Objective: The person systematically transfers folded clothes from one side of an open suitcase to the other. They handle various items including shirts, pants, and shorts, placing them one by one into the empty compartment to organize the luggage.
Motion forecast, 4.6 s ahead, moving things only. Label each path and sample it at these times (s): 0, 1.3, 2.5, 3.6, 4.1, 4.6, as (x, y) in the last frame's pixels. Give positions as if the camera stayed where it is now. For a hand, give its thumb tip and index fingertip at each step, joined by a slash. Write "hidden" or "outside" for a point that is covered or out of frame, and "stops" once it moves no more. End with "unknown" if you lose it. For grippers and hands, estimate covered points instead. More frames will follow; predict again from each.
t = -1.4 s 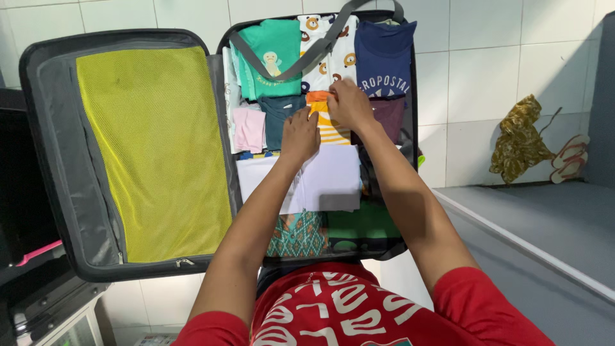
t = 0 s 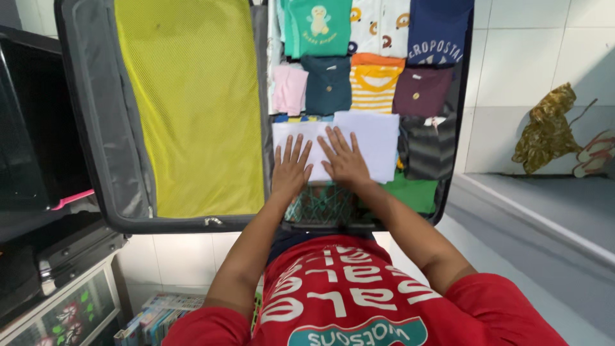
folded white cloth: (303, 150) (325, 123) (249, 173) (127, 121) (128, 129) (128, 129)
left hand: (312, 166)/(310, 140) (282, 167)/(286, 162) (226, 174)/(233, 166) (160, 148)/(149, 147) (235, 188)/(219, 164) (320, 186)/(322, 164)
right hand: (322, 162)/(319, 136) (343, 144)/(342, 137) (269, 167)/(273, 155) (188, 183)/(170, 166) (256, 182)/(244, 163) (349, 176)/(350, 164)

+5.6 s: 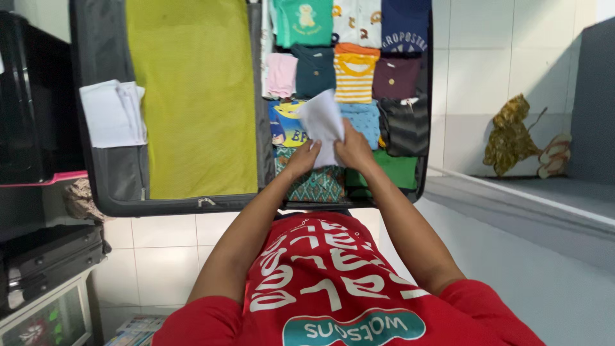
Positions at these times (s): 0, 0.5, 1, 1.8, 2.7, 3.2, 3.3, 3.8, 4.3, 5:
folded white cloth: (323, 125) (223, 136) (124, 131) (127, 109) (120, 112) stops
teal diamond-patterned batik shirt: (313, 181) (313, 181) (313, 181) (313, 181) (313, 181) (313, 181) (313, 181) (313, 181) (290, 162) (193, 172)
left hand: (319, 142)/(312, 140) (215, 154)/(228, 145) (136, 161)/(140, 150) (159, 143)/(138, 137) (239, 190)/(236, 167) (297, 193)/(296, 178) (297, 193)/(297, 174) (288, 178)/(282, 174) (275, 179)/(281, 178) (169, 182)/(189, 172)
right hand: (339, 141)/(339, 120) (243, 139)/(242, 125) (162, 149)/(163, 132) (173, 149)/(168, 128) (263, 195)/(255, 175) (315, 192)/(309, 173) (320, 194)/(314, 172) (325, 192)/(318, 169) (292, 178)/(287, 160) (231, 174)/(242, 167)

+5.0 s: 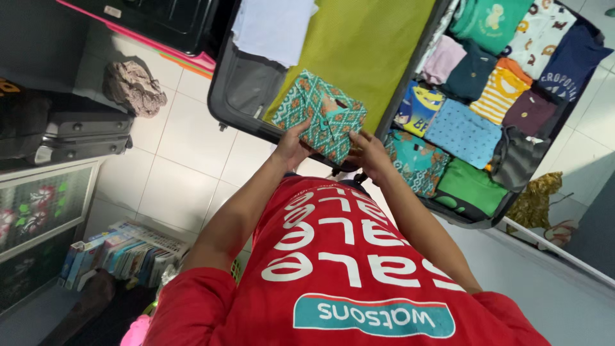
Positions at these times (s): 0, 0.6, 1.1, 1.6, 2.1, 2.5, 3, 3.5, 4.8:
teal diamond-patterned batik shirt: (319, 115) (306, 116) (272, 95) (273, 92) (275, 101) stops
left hand: (309, 116)/(323, 115) (274, 123)/(266, 116) (235, 105)/(233, 95) (254, 105)/(245, 81) (278, 127)/(283, 99) (282, 130)/(292, 105) (338, 164)/(353, 149) (381, 179)/(391, 167) (394, 161)/(382, 164)
right hand: (354, 134)/(357, 132) (331, 129)/(329, 126) (302, 116)/(302, 110) (308, 117)/(308, 97) (302, 137)/(292, 113) (329, 151)/(324, 127) (372, 178)/(374, 157) (398, 195)/(403, 177) (433, 192)/(429, 176)

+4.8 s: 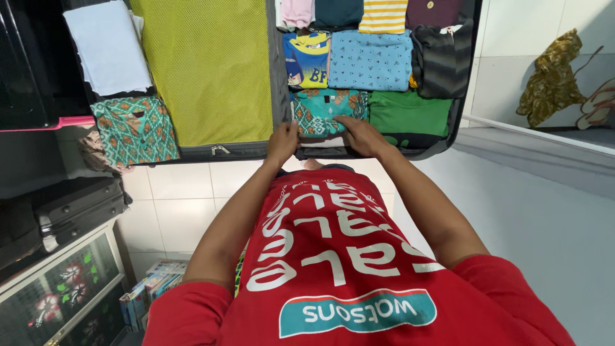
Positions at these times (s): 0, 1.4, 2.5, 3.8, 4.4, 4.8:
turquoise batik shirt with plain neckline: (330, 112) (290, 126) (139, 115) (138, 124) stops
left hand: (296, 120)/(293, 127) (267, 139)/(271, 124) (118, 120)/(108, 110) (190, 127)/(171, 102) (254, 136)/(253, 113) (295, 139)/(300, 114)
right hand: (346, 133)/(337, 118) (317, 122)/(316, 121) (185, 111)/(187, 106) (195, 131)/(175, 109) (268, 128)/(258, 106) (306, 141)/(301, 121)

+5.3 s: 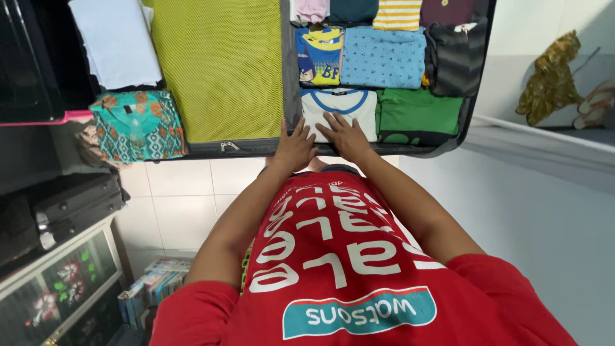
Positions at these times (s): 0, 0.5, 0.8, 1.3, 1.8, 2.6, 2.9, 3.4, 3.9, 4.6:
white T-shirt with blue trim: (339, 114) (339, 115) (331, 96) (290, 102) (230, 100) (130, 117) (140, 116) (129, 122) stops
left hand: (316, 150)/(313, 134) (315, 140)/(311, 137) (306, 115)/(311, 120) (246, 90)/(287, 79) (183, 88)/(219, 74) (116, 124)/(109, 111) (127, 127)/(119, 122) (159, 122)/(122, 102) (189, 123)/(171, 99) (232, 119)/(214, 93)
right hand: (333, 140)/(317, 123) (338, 133)/(325, 118) (350, 111)/(346, 95) (301, 134)/(298, 111) (278, 101)/(277, 92) (180, 117)/(179, 109) (186, 120)/(193, 111) (180, 125)/(178, 101) (196, 134)/(177, 109) (283, 134)/(274, 110)

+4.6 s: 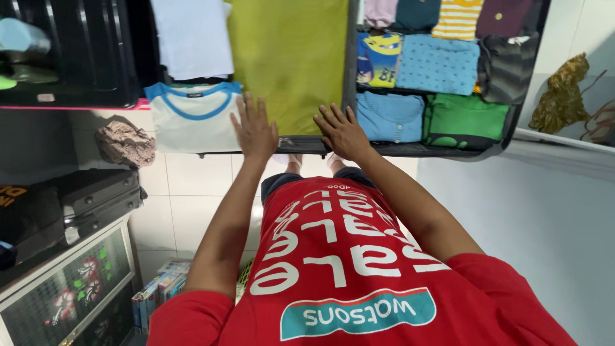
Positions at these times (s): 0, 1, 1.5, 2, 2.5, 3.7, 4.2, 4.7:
light blue buttoned cardigan: (390, 117) (390, 117) (375, 109) (348, 110) (326, 108) (205, 114) (201, 112) (209, 113)
left hand: (273, 123)/(258, 97) (344, 156)/(343, 140) (349, 139)/(348, 137) (354, 113)/(357, 112) (316, 108)/(335, 103) (167, 118)/(156, 111) (155, 123)/(137, 107) (208, 123)/(191, 100)
right hand: (323, 139)/(316, 115) (369, 137)/(358, 117) (373, 123)/(372, 110) (353, 138)/(353, 118) (356, 99)/(339, 100) (221, 118)/(222, 96) (218, 116)/(220, 84) (213, 135)/(196, 109)

